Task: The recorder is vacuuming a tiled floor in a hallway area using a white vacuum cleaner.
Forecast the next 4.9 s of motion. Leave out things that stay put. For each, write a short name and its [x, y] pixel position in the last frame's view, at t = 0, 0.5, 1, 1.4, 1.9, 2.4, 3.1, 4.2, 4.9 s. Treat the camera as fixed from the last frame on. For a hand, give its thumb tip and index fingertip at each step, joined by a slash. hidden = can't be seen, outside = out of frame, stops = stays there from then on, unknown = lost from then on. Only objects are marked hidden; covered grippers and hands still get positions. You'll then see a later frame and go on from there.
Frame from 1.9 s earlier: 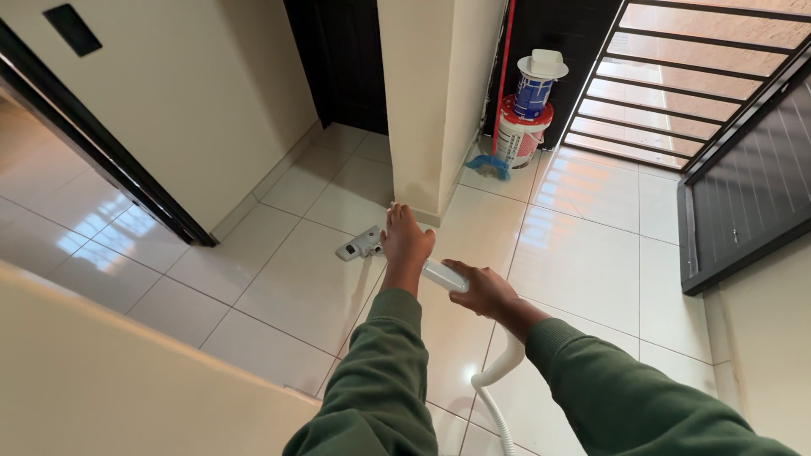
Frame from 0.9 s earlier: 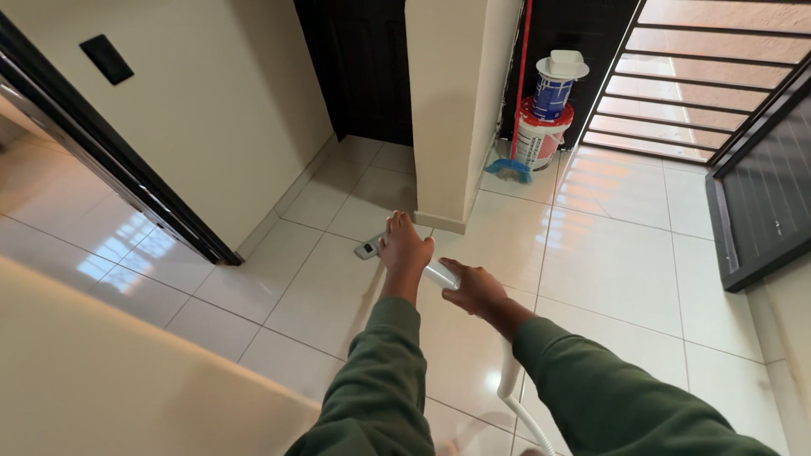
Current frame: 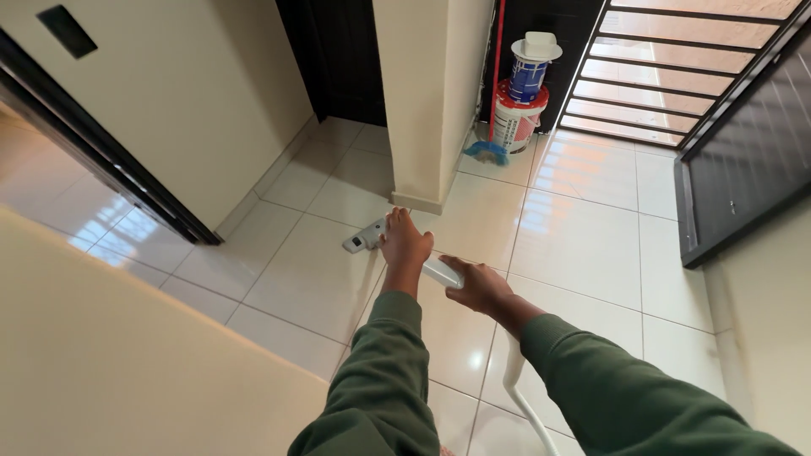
white vacuum cleaner wand with hose: [438, 270] [473, 322] [480, 342] [470, 343] [457, 353] [462, 376] [517, 374] [516, 365] [479, 341]
left hand: [427, 235]/[402, 208] [460, 275]/[432, 245] [460, 293]/[426, 261] [447, 302]/[416, 268] [432, 325]/[404, 291] [447, 348]/[420, 309] [500, 339]/[472, 306] [514, 334]/[487, 300] [477, 324]/[459, 290]
right hand: [450, 290]/[442, 255] [488, 351]/[475, 306] [495, 374]/[480, 326] [486, 375]/[474, 327] [472, 391]/[463, 342] [457, 405]/[475, 380] [501, 402]/[537, 389] [515, 385]/[532, 374] [472, 362]/[487, 357]

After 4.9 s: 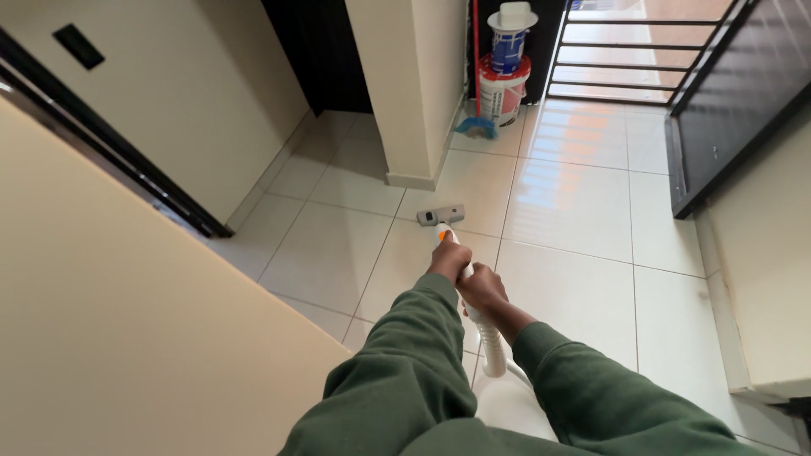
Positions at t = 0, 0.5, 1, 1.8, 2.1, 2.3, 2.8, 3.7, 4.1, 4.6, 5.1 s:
white vacuum cleaner wand with hose: [463, 266] [456, 247] [457, 229] [465, 227] [477, 233] [479, 240] [486, 229] [468, 218] [456, 193] [449, 181] [441, 179]
left hand: [462, 255]/[447, 230] [455, 233]/[438, 227] [458, 212]/[445, 195] [460, 191]/[443, 167] [472, 202]/[455, 179] [475, 206]/[458, 183] [477, 211]/[461, 190] [460, 200]/[443, 179] [441, 187]/[424, 167] [434, 181]/[419, 162] [428, 188]/[415, 168]
right hand: [453, 275]/[468, 275] [441, 260]/[459, 237] [440, 230]/[458, 212] [462, 244]/[476, 221] [471, 245]/[484, 222] [471, 254]/[484, 230] [471, 239]/[492, 219] [447, 225]/[475, 209] [452, 205]/[467, 189] [443, 194]/[460, 178] [437, 191]/[454, 176]

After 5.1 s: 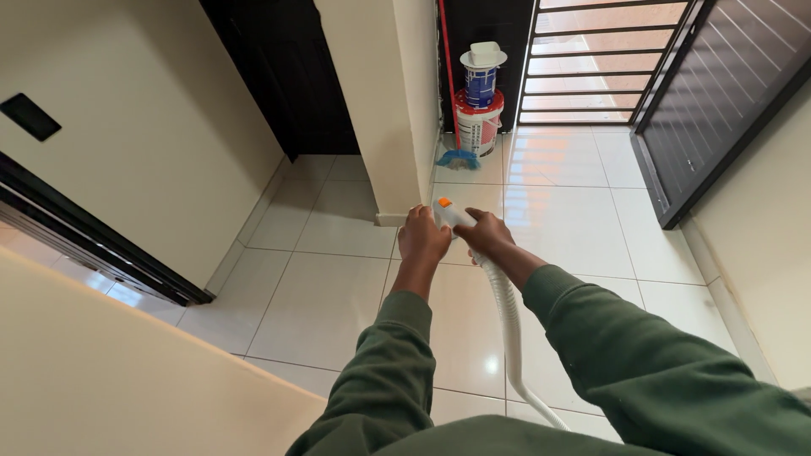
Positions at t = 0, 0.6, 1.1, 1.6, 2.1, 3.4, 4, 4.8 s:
white vacuum cleaner wand with hose: [457, 217] [468, 241] [491, 264] [514, 293] [521, 297] [491, 248] [466, 237] [495, 288]
left hand: [446, 228]/[427, 208] [452, 237]/[431, 215] [464, 248]/[443, 226] [486, 261]/[463, 239] [494, 266]/[471, 243] [452, 246]/[431, 225] [434, 243]/[412, 223] [441, 252]/[416, 231]
right hand: [456, 231]/[469, 211] [467, 259]/[479, 235] [495, 287]/[503, 260] [518, 318]/[525, 284] [529, 324]/[533, 291] [493, 265]/[502, 241] [467, 254]/[477, 232] [499, 311]/[504, 280]

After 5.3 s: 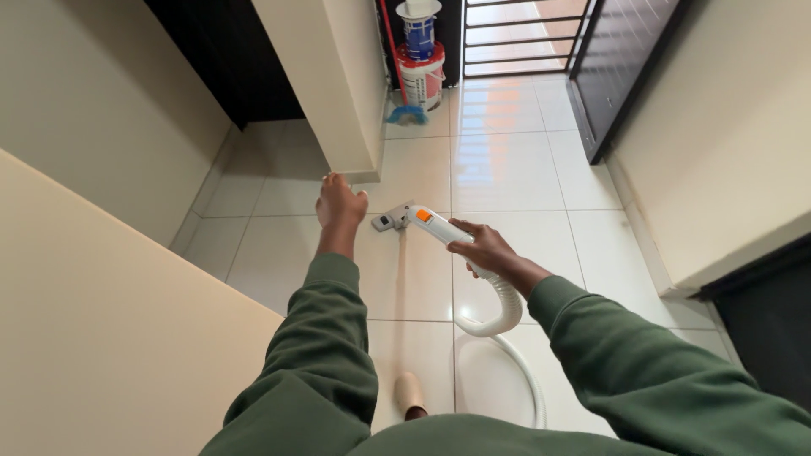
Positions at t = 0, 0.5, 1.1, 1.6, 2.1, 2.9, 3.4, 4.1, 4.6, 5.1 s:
white vacuum cleaner wand with hose: [442, 229] [466, 246] [424, 235] [395, 208] [382, 190] [364, 181] [355, 172] [365, 186] [376, 197] [388, 215]
left hand: [361, 192]/[339, 174] [362, 205]/[350, 188] [402, 199]/[390, 181] [376, 179]/[363, 163] [366, 168]/[351, 150] [355, 168]/[338, 150] [349, 171]/[333, 153] [351, 175]/[336, 157] [364, 181]/[347, 163] [374, 189]/[356, 170]
right hand: [449, 249]/[450, 221] [483, 267]/[473, 236] [426, 251]/[424, 224] [391, 219]/[397, 198] [377, 200]/[384, 181] [354, 189]/[364, 173] [341, 178]/[355, 167] [361, 197]/[368, 179] [373, 208]/[379, 188] [387, 229]/[392, 205]

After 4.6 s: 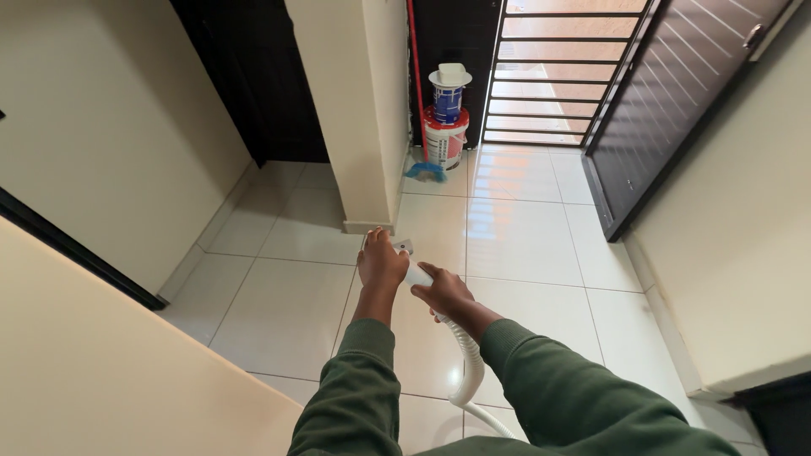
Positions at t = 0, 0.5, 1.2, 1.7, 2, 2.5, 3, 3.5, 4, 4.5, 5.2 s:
white vacuum cleaner wand with hose: [416, 275] [432, 300] [449, 328] [465, 347] [463, 345] [451, 322] [437, 300] [427, 275] [423, 260] [419, 256] [437, 276]
left hand: [403, 254]/[386, 232] [417, 267]/[398, 243] [432, 291]/[410, 264] [451, 303]/[431, 277] [451, 305]/[429, 278] [436, 291]/[414, 264] [422, 274]/[403, 249] [413, 256]/[396, 231] [414, 243]/[396, 221] [407, 248]/[392, 225] [420, 257]/[403, 235]
right hand: [415, 290]/[421, 265] [433, 320]/[437, 289] [456, 356]/[458, 323] [468, 376]/[474, 342] [464, 371]/[472, 339] [452, 348]/[458, 322] [436, 322]/[444, 300] [424, 293]/[434, 277] [416, 273]/[431, 254] [416, 270]/[425, 258] [434, 294]/[440, 278]

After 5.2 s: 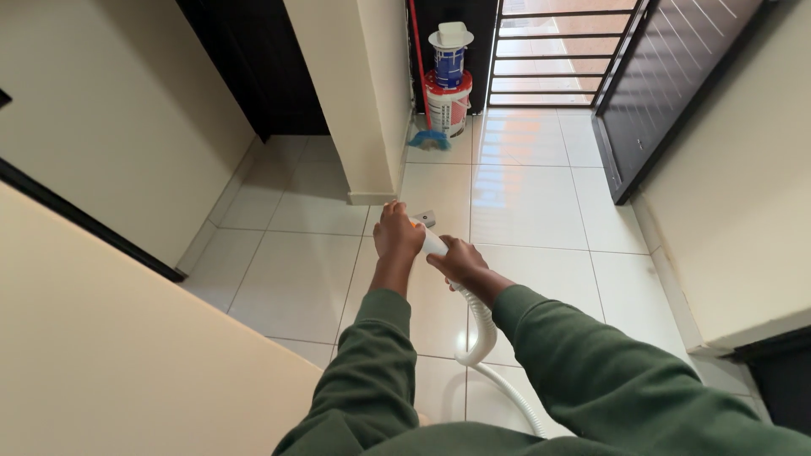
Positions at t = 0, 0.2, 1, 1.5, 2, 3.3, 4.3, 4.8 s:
white vacuum cleaner wand with hose: [433, 243] [437, 250] [465, 281] [473, 305] [471, 321] [449, 325] [419, 348] [482, 394]
left hand: [417, 225]/[401, 204] [422, 232]/[405, 210] [451, 254]/[431, 230] [459, 279]/[442, 252] [457, 296]/[439, 269] [443, 284]/[411, 275] [391, 288]/[374, 278] [425, 326]/[410, 307]
right hand: [429, 259]/[437, 244] [436, 267]/[442, 252] [463, 301]/[470, 277] [474, 330]/[480, 304] [469, 348]/[478, 322] [433, 347]/[447, 340] [424, 389]/[443, 372] [504, 454]/[521, 438]

